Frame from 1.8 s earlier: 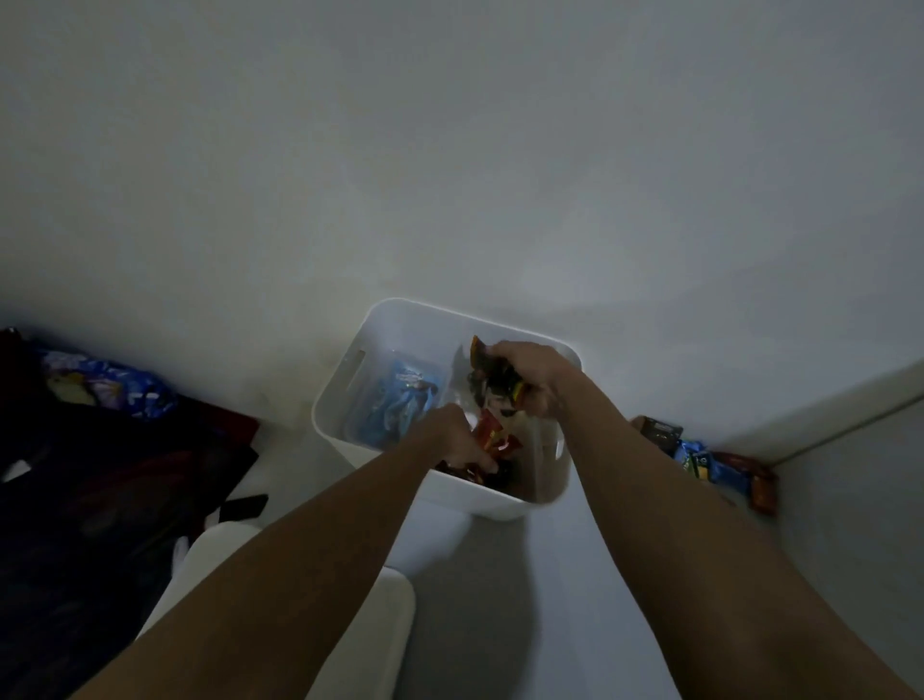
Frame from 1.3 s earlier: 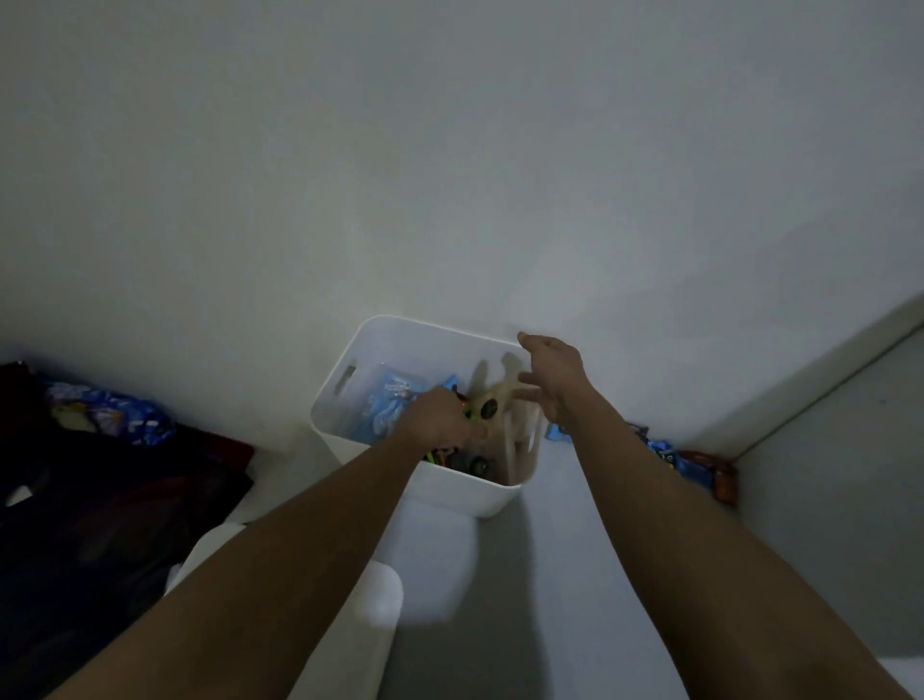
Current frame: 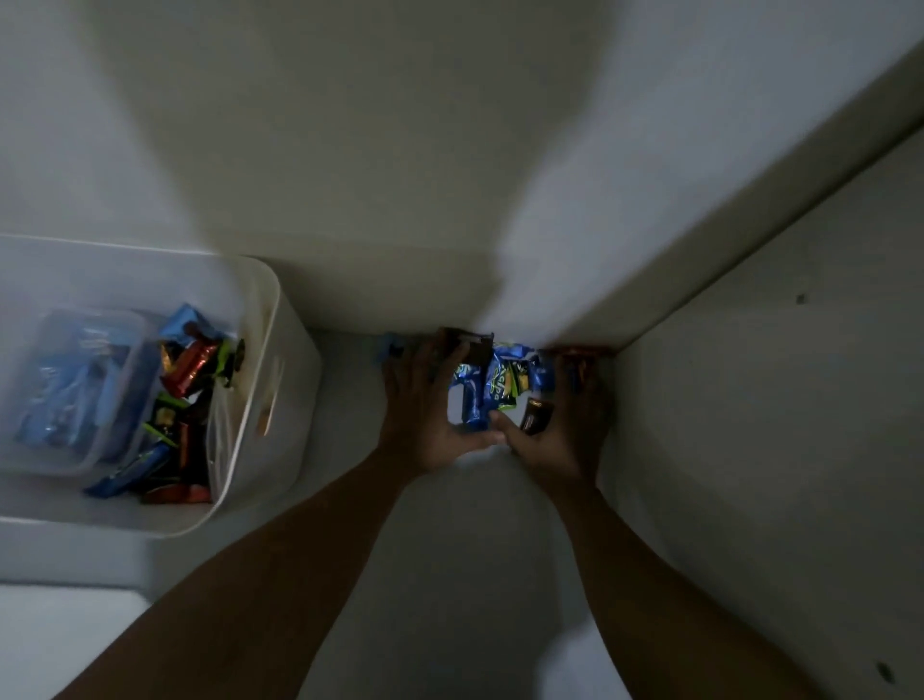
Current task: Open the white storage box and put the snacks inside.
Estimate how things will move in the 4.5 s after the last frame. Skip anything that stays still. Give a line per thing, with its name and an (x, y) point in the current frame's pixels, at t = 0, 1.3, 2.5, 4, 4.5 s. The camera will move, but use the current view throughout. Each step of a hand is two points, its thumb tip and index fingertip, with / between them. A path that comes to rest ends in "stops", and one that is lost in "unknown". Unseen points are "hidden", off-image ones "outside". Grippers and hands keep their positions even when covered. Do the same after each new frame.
snack bunch with blue Kalpa bar: (455, 378) (472, 370) (450, 389) (231, 326) (183, 345)
bunch of blue and brown snack packets: (541, 378) (522, 386) (515, 380) (285, 307) (157, 334)
left hand: (502, 432)/(460, 343) (474, 390)/(474, 340) (440, 395)/(435, 392) (111, 389)/(88, 386) (80, 427)/(89, 410)
right hand: (494, 413)/(557, 359) (500, 408)/(515, 369) (492, 389)/(505, 358) (206, 315)/(233, 303) (92, 325)/(128, 345)

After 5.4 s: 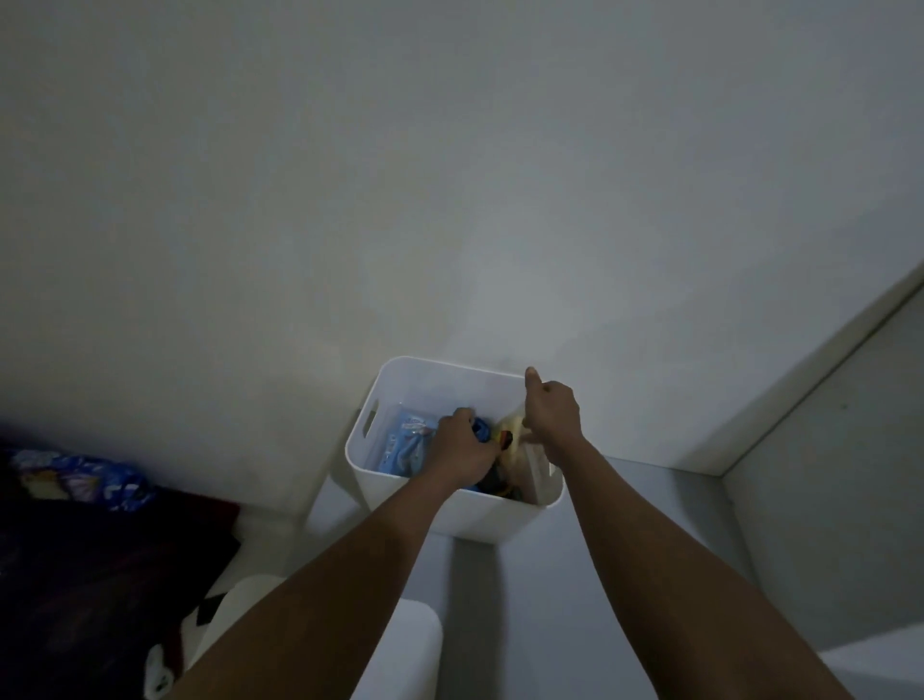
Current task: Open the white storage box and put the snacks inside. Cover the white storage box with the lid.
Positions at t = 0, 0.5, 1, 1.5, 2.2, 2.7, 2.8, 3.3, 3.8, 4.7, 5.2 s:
white storage box: (453, 447) (455, 458) (445, 517) stops
white box lid: (325, 657) (325, 657) (325, 657) outside (403, 533) (474, 442) (478, 435) (460, 425) stops
left hand: (500, 438)/(475, 410) (450, 510)/(434, 470) outside/(260, 626) outside/(210, 668) (287, 624)/(257, 496) (398, 464)/(371, 406) (404, 449)/(376, 402) (390, 435)/(362, 408) (402, 438)/(365, 406) (437, 406)/(406, 360) (449, 458)/(425, 409)
right hand: (532, 366)/(528, 408) (520, 477)/(518, 485) outside outside (418, 666)/(509, 619) (520, 498)/(572, 484) (522, 484)/(568, 474) (505, 461)/(554, 446) (515, 461)/(555, 441) (502, 411)/(540, 394) (497, 451)/(521, 431)

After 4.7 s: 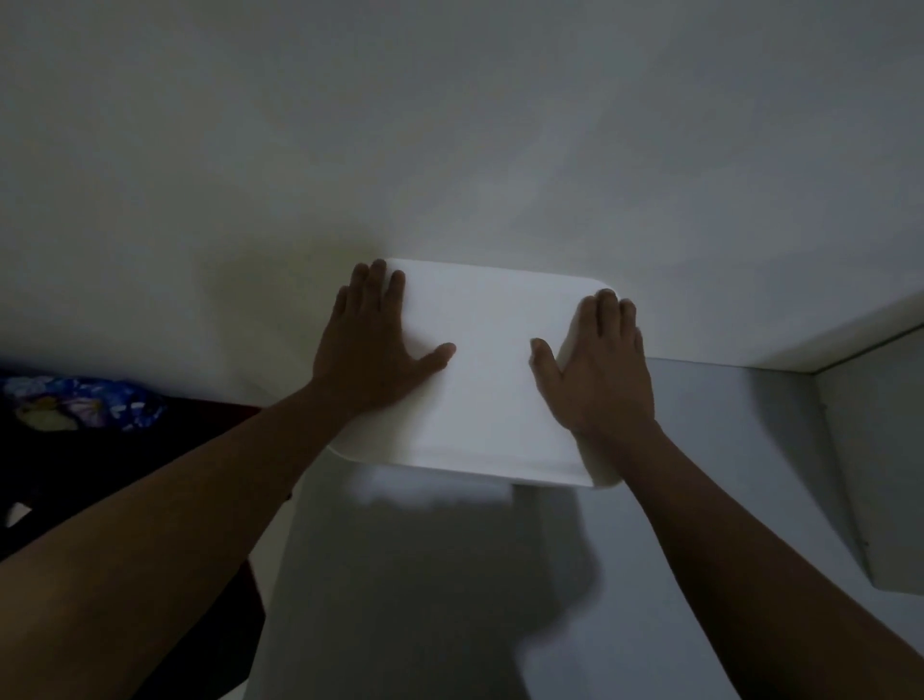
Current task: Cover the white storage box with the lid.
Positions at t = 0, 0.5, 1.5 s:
left hand: (446, 344)/(393, 274) (470, 425)/(429, 349) (451, 428)/(425, 373)
right hand: (541, 342)/(594, 308) (538, 410)/(570, 370) (513, 449)/(535, 417)

